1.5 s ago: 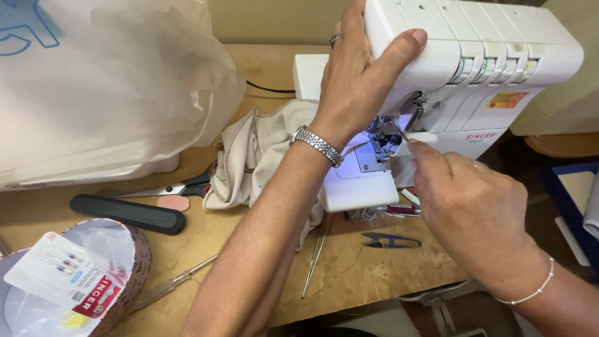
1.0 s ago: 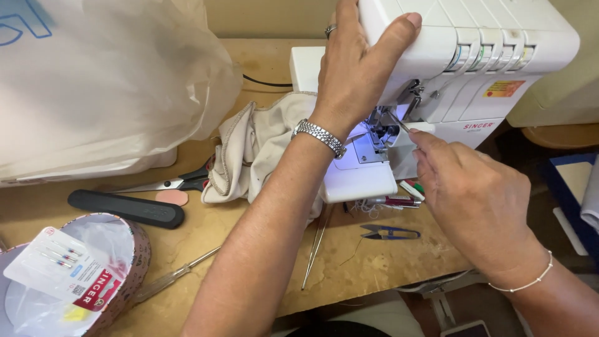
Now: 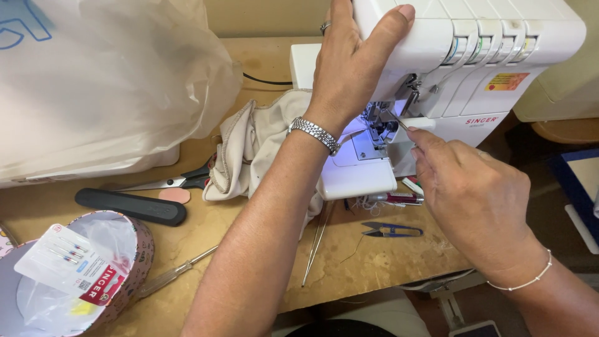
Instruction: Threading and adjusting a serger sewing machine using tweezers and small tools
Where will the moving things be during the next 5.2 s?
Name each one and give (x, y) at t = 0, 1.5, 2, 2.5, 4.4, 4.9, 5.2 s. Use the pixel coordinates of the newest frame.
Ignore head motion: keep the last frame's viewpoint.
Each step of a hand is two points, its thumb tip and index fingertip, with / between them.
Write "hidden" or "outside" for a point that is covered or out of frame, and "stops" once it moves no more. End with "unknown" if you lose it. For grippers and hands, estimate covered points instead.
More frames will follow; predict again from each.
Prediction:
small clear-handled screwdriver: (402, 124) (401, 122) (410, 149) (476, 211) (471, 203) stops
left hand: (401, 11)/outside (403, 13)/outside (403, 8)/outside (330, 122)/(329, 107) unknown
right hand: (425, 151)/(413, 132) (420, 147)/(410, 127) (432, 172)/(419, 154) (475, 221)/(472, 210) unknown

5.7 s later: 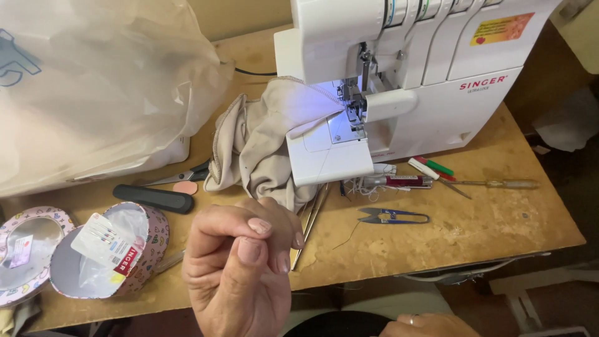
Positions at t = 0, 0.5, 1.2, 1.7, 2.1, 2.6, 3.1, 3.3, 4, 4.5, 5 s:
long metal tweezers: (310, 225) (310, 225) (310, 225) (384, 250) (442, 270) (505, 228) (430, 206) (416, 209) (420, 203) (405, 130) (397, 108)
left hand: (250, 244)/(263, 237) (257, 272)/(266, 265) (308, 245)/(316, 246) (317, 270)/(325, 270) (355, 221)/(361, 217) (352, 177)/(361, 176) (347, 169)/(358, 168) (347, 169)/(359, 166) (346, 169)/(360, 168) (312, 269)/(317, 233) (260, 252)/(267, 230)
right hand: outside outside (366, 280)/(363, 280) (347, 277)/(338, 270) (429, 270)/(432, 247) (583, 244)/(547, 249) (435, 204)/(443, 189) (425, 194)/(462, 189) (407, 185)/(413, 187) (378, 121)/(395, 114) (377, 103)/(391, 94)

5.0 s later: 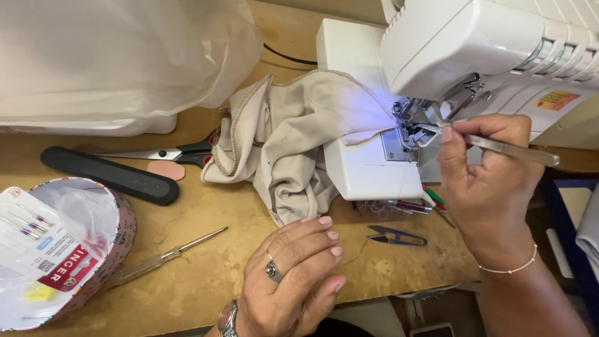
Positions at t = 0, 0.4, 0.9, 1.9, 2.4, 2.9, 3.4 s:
long metal tweezers: (487, 143) (483, 139) (483, 135) (455, 113) (459, 104) (481, 133) (574, 264)
left hand: (338, 280)/(339, 252) (334, 278)/(337, 253) (332, 278)/(335, 253) (317, 289)/(323, 264) (316, 286)/(322, 264) (338, 231)/(329, 204) (306, 73)/(318, 72)
right hand: (451, 130)/(465, 125) (449, 126)/(456, 131) (448, 124)/(455, 125) (428, 113)/(446, 113) (437, 106)/(451, 112) (444, 125)/(486, 126) (478, 248)/(516, 248)

